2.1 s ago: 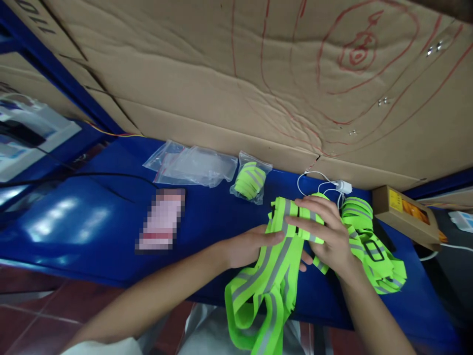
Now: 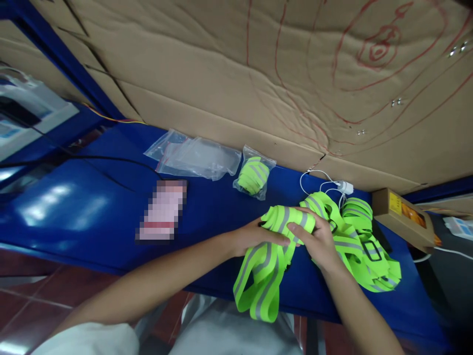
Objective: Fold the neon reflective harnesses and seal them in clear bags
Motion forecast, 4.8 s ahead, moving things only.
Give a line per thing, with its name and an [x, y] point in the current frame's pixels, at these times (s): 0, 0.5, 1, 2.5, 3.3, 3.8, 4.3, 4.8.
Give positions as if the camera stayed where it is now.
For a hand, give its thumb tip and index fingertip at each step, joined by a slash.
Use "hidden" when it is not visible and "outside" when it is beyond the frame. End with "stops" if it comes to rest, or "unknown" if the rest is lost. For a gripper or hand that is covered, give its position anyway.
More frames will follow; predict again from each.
neon reflective harness: [273, 245] [283, 248] [282, 257] [287, 236] [289, 235] [289, 234] [282, 224] [289, 228]
left hand: [295, 245]/[294, 234] [297, 248]/[297, 234] [296, 254]/[300, 241] [298, 258]/[293, 215] [302, 265]/[307, 255] [296, 263]/[303, 243] [287, 222]/[290, 219] [296, 247]/[295, 206]
right hand: [287, 223]/[287, 212] [287, 232]/[289, 214] [294, 248]/[290, 234] [280, 238]/[281, 210] [283, 227]/[285, 210] [287, 240]/[283, 221] [295, 241]/[282, 216] [289, 242]/[288, 198]

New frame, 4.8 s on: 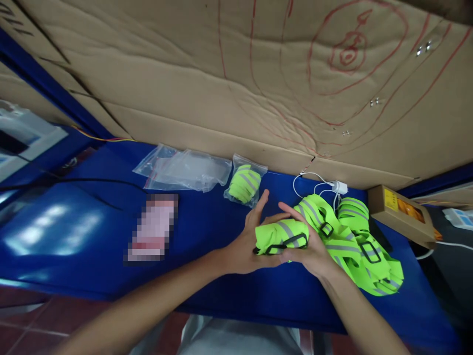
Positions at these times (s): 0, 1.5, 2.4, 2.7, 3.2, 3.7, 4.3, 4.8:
neon reflective harness: [281, 237] [307, 219] [293, 235] [282, 241] [277, 239] [236, 237] [256, 283] [257, 267]
clear zip bag: hidden [240, 233] [236, 231] [237, 236] [243, 237] [245, 238] [256, 281] [257, 264]
left hand: [287, 257]/[285, 213] [277, 289]/[294, 251] [280, 262]/[285, 215] [283, 270]/[290, 227] [283, 259]/[289, 221] [281, 245]/[294, 215] [275, 258]/[276, 231] [274, 237]/[275, 240]
right hand: [280, 253]/[279, 205] [307, 217]/[312, 206] [287, 231]/[292, 217] [280, 238]/[283, 221] [285, 236]/[281, 222] [288, 240]/[272, 256] [279, 256]/[273, 252] [288, 244]/[300, 253]

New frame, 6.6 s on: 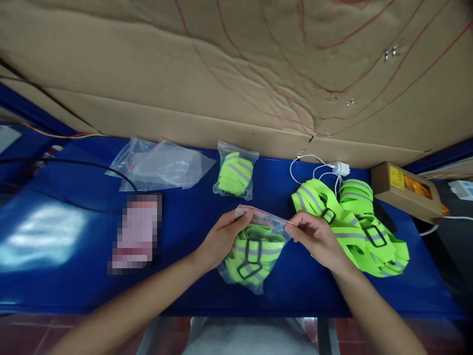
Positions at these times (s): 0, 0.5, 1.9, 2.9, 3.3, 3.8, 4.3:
neon reflective harness: [253, 256] [255, 259] [258, 289] [274, 285] [274, 248] [260, 176] [262, 174]
clear zip bag: [253, 250] [255, 254] [257, 283] [274, 285] [274, 246] [260, 173] [262, 170]
left hand: [256, 212]/[262, 217] [261, 217]/[267, 220] [278, 261]/[278, 221] [283, 285]/[289, 244] [274, 265]/[275, 224] [231, 180]/[240, 158] unknown
right hand: [285, 226]/[291, 235] [285, 229]/[289, 235] [274, 244]/[277, 247] [284, 246]/[281, 250] [303, 229]/[306, 240] [275, 236]/[269, 228] [271, 246]/[263, 239]

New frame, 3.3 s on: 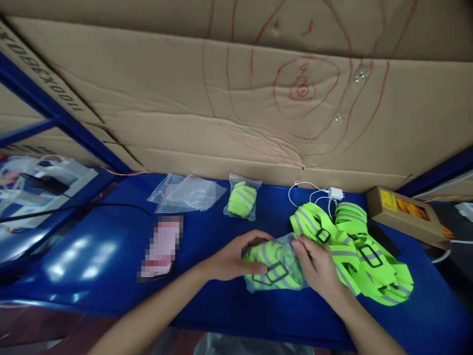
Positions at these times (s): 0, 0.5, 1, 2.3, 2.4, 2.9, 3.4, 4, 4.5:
neon reflective harness: [275, 266] [262, 200] stops
clear zip bag: [275, 264] [262, 197] stops
neon reflective harness: [319, 232] [319, 232] [319, 232] [301, 238] [299, 243] [291, 253] [274, 269] [282, 279] [290, 272]
clear zip bag: hidden hidden hidden [230, 206] [238, 207] [224, 242] stops
left hand: [270, 272]/[272, 238] [237, 202]/[245, 185] unknown
right hand: [295, 242]/[299, 253] [274, 252]/[269, 243] [270, 261]/[263, 255] [300, 233]/[296, 219] [299, 236]/[294, 224] [289, 240]/[284, 243] [275, 285]/[264, 253] [278, 272]/[268, 263] [287, 249]/[281, 236]

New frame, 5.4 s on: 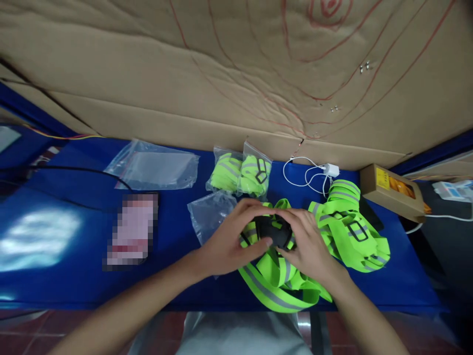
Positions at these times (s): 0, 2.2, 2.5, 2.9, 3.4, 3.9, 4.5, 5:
neon reflective harness: [276, 254] hidden hidden hidden hidden [296, 262] [288, 257] [288, 258]

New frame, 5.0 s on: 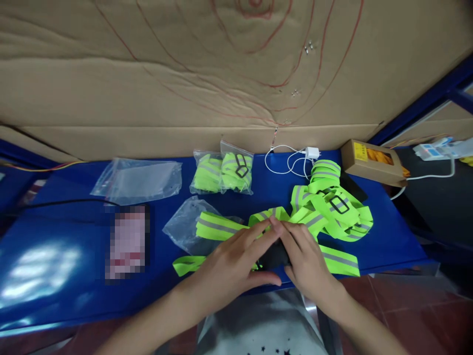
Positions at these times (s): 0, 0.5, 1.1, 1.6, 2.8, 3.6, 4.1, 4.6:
neon reflective harness: [268, 240] [264, 253] [256, 244] [251, 247] [248, 248] [251, 247] [246, 242] [245, 245]
left hand: [280, 286]/[282, 227] [269, 292]/[271, 216] [256, 226]/[258, 226] [270, 228]/[269, 206] [246, 206]/[254, 200] [266, 212]/[264, 192] [256, 201]/[259, 179] unknown
right hand: [294, 260]/[272, 220] [294, 235]/[284, 198] [262, 205]/[254, 185] [250, 202]/[240, 187] [269, 195]/[266, 150] [248, 209]/[249, 199] [245, 200]/[251, 188] [276, 204]/[243, 215]

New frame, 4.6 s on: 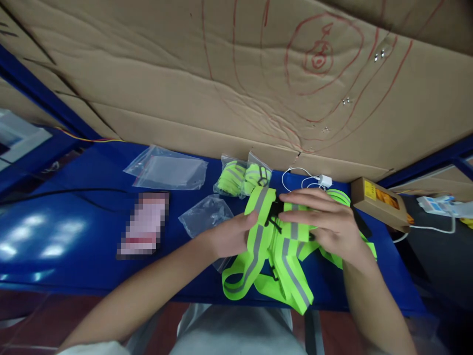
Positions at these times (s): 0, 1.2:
right hand: [304, 218]/[280, 219] [293, 227]/[278, 225]

